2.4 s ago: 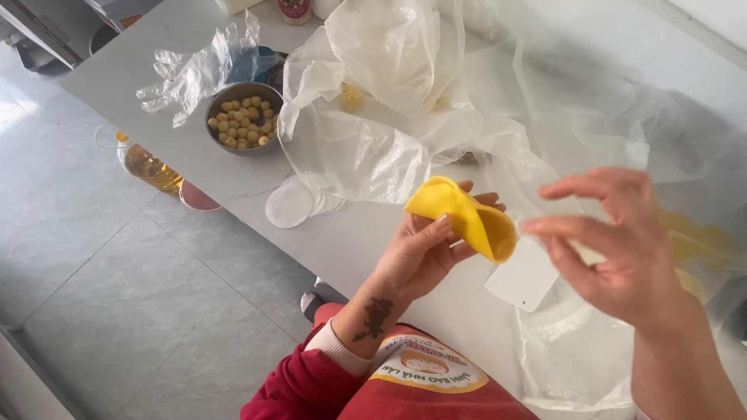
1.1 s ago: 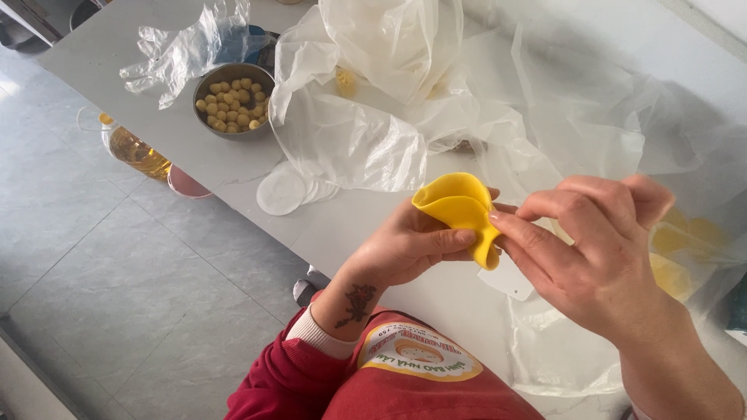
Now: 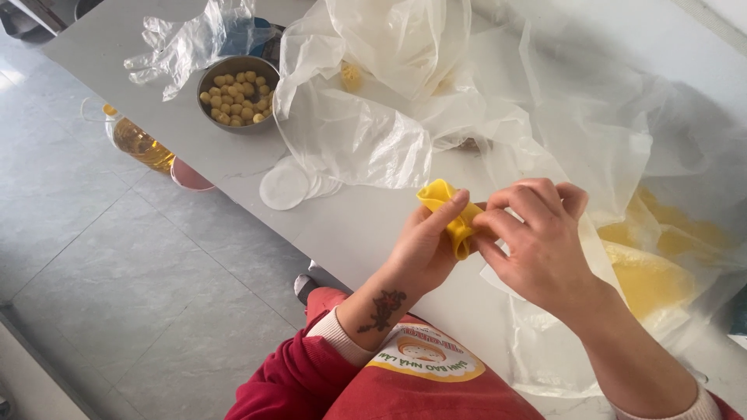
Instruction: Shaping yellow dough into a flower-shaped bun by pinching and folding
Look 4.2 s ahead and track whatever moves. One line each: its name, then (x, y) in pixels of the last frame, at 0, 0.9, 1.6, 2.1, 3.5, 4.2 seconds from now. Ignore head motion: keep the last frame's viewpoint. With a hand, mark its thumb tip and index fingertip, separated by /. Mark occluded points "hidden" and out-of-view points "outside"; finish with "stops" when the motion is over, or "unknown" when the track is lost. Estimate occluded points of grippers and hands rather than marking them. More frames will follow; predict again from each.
yellow dough bun: (453, 217) (476, 244) (471, 250) (471, 249) (484, 265) (471, 232)
white plastic dough scraper: (496, 275) (496, 275) (496, 275) (496, 275) hidden (516, 262)
left hand: (459, 197)/(468, 199) (478, 237)/(495, 213) (473, 214)/(493, 230) (463, 212)/(502, 224) (503, 302)/(522, 213) (482, 284)/(490, 201)
right hand: (471, 217)/(479, 224) (479, 218)/(479, 216) (476, 274)/(485, 252) (487, 252)/(494, 246) (537, 233)/(507, 253) (500, 263)/(547, 264)

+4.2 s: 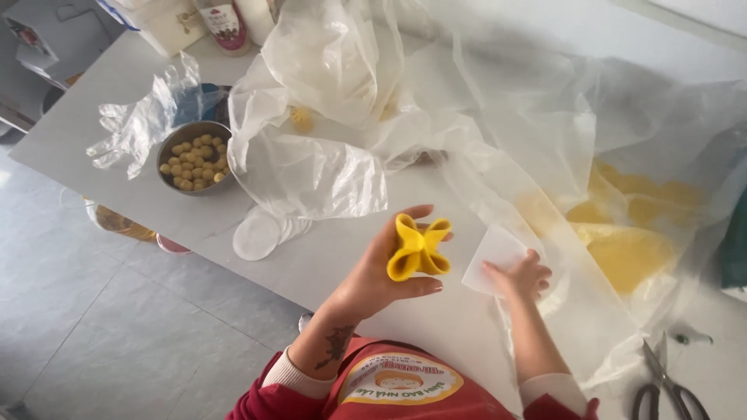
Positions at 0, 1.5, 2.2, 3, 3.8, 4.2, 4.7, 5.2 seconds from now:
yellow dough bun: (419, 247) (454, 233) (441, 220) (440, 227) (444, 262) (455, 278) (446, 266) (442, 253)
white plastic dough scraper: (494, 260) (575, 284) (615, 243) (615, 290) (619, 321) (617, 307) (575, 276) (612, 291)
left hand: (440, 296)/(430, 214) (481, 269)/(471, 199) (461, 252)/(462, 187) (452, 259)/(465, 195) (452, 307)/(485, 220) (468, 319)/(498, 248) (478, 303)/(484, 244) (471, 289)/(477, 240)
right hand: (483, 263)/(529, 254) (538, 284)/(592, 270) (609, 268)/(637, 222) (612, 298)/(695, 272) (603, 337)/(631, 341) (645, 299)/(604, 282) (538, 292)/(600, 248) (598, 296)/(653, 275)

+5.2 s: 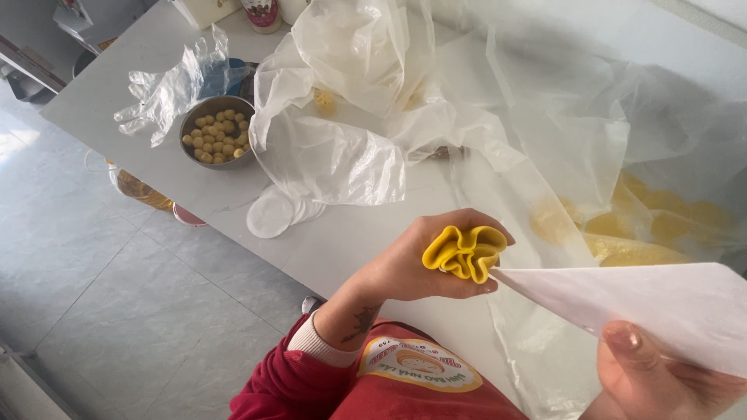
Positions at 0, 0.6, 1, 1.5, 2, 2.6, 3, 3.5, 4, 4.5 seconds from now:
yellow dough bun: (465, 252) (463, 251) (430, 202) (446, 231) (463, 259) (466, 277) (460, 232) (457, 230) (452, 227) (464, 254)
white plastic dough scraper: (642, 310) (600, 283) (596, 228) (627, 300) (621, 320) (588, 302) (607, 284) (585, 278) (587, 254) (605, 273)
left hand: (491, 292)/(503, 242) (482, 281)/(493, 242) (450, 233)/(438, 201) (470, 272)/(476, 227) (478, 301)/(494, 256) (486, 300)/(489, 267) (481, 265)/(476, 225) (469, 242)/(464, 214) (469, 244)/(462, 214) (482, 288)/(486, 257)
right hand: (623, 313)/(686, 298) (565, 295)/(628, 272) (592, 247)/(626, 208) (612, 304)/(704, 278) (613, 321)/(708, 301) (564, 302)/(573, 290) (592, 298)/(661, 282) (579, 293)/(671, 265) (582, 273)/(671, 242) (613, 295)/(693, 252)

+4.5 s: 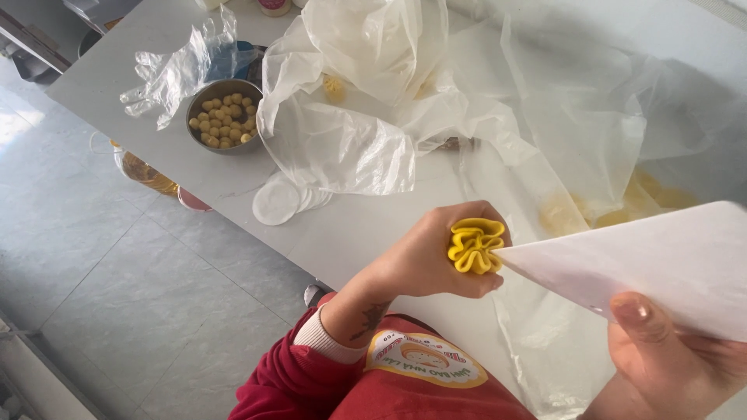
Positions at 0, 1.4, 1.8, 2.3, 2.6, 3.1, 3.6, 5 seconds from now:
white plastic dough scraper: (642, 266) (667, 314) (677, 320) (486, 298) (486, 298) (486, 298) (486, 298) (657, 315)
left hand: (494, 281)/(499, 249) (497, 301)/(518, 248) (500, 281)/(510, 231) (490, 265)/(491, 218) (501, 278)/(497, 227) (491, 280)/(492, 235) (503, 270)/(496, 225) (504, 296)/(498, 248)
right hand: (628, 292)/(716, 251) outside/(680, 251) (684, 331)/(640, 297) (516, 258)/(542, 230) (524, 258)/(516, 266) (522, 264)/(521, 256) (513, 245)/(518, 244) (725, 345)/(704, 330)

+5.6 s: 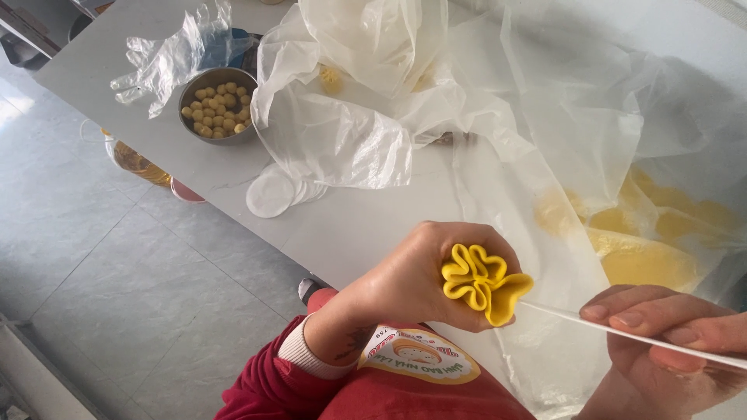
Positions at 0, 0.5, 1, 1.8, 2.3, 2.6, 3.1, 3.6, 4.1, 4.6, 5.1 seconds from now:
yellow dough bun: (483, 282) (483, 279) (473, 253) (473, 258) (438, 212) (442, 213) (469, 288) (485, 309) (488, 305) (476, 260) (458, 232)
white plastic dough scraper: (642, 338) (637, 323) (655, 294) (633, 307) (644, 239) (672, 244) (636, 329) (636, 338) (641, 343) (607, 228) (494, 286)
left hand: (497, 327)/(510, 279) (500, 314)/(505, 283) (490, 296)/(498, 263) (493, 291)/(500, 267) (449, 241)/(443, 202) (474, 255)/(471, 211) (497, 328)/(526, 289) (487, 338)/(513, 312) (481, 325)/(503, 304) (502, 289)/(507, 253) (488, 254)/(482, 216)
right hand: (681, 357)/(669, 348) (607, 334)/(637, 350) (682, 240)/(689, 238) (598, 315)/(660, 311) (636, 257)/(683, 225) (674, 268)/(738, 230) (666, 358)/(662, 357) (706, 358)/(685, 354) (619, 361)/(630, 346) (596, 242)/(612, 221) (519, 257)/(541, 243)

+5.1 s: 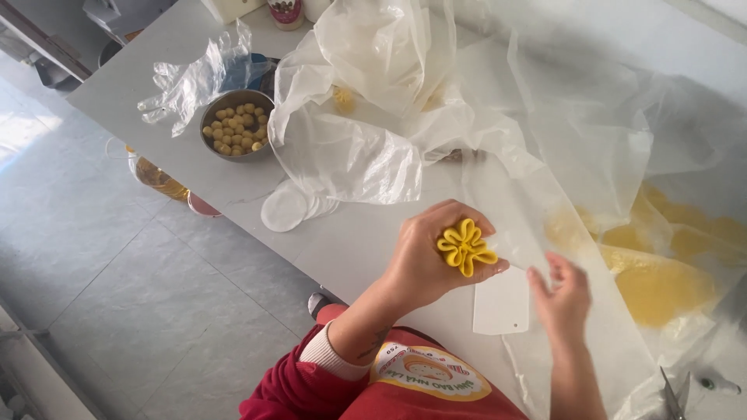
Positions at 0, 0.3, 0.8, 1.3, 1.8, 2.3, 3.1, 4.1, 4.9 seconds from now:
yellow dough bun: (466, 246) (476, 242) (491, 251) (479, 259) (478, 257) (481, 260) (470, 246) (462, 246) (483, 273)
left hand: (496, 268)/(489, 231) (506, 251)/(488, 229) (512, 291)/(515, 219) (516, 282)/(497, 244) (519, 279)/(481, 236) (511, 264)/(489, 240) (500, 240)/(472, 226) (513, 276)/(483, 233) (524, 292)/(507, 277)
right hand: (529, 271)/(552, 257) (508, 273)/(523, 255) (520, 267)/(537, 253) (527, 271)/(526, 255) (516, 259)/(507, 246) (513, 262)/(506, 259) (492, 260)/(489, 245) (535, 250)/(543, 227) (489, 281)/(489, 241)

